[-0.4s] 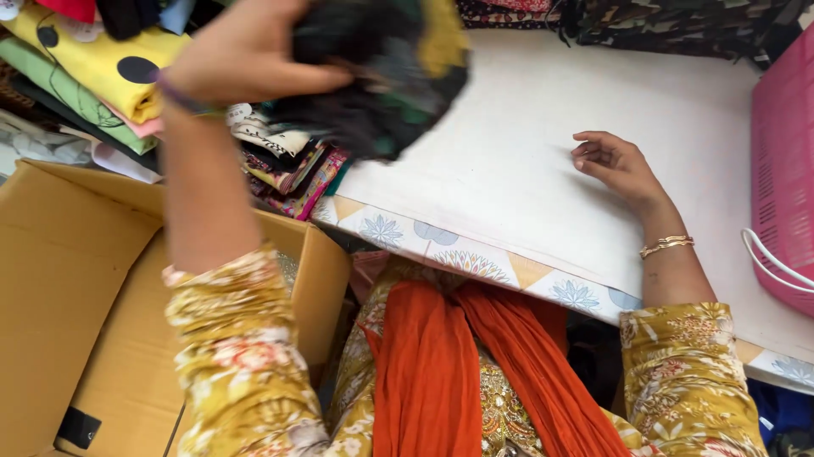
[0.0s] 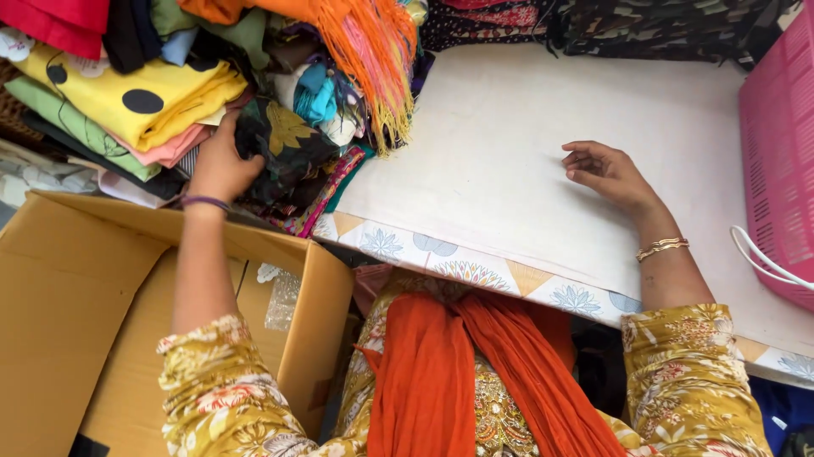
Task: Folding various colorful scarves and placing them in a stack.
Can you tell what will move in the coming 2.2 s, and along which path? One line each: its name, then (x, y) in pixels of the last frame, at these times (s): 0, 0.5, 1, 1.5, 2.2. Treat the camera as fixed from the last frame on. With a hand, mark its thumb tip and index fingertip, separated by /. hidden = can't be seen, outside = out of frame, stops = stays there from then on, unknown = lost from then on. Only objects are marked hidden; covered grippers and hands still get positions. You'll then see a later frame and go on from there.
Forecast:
dark camouflage folded scarf: (282, 152) (291, 160) (257, 172) (276, 163) (245, 171)
left hand: (258, 158)/(240, 104) (328, 170)/(295, 122) (321, 166)/(267, 151) (289, 142)/(252, 119) (580, 170)/(579, 130)

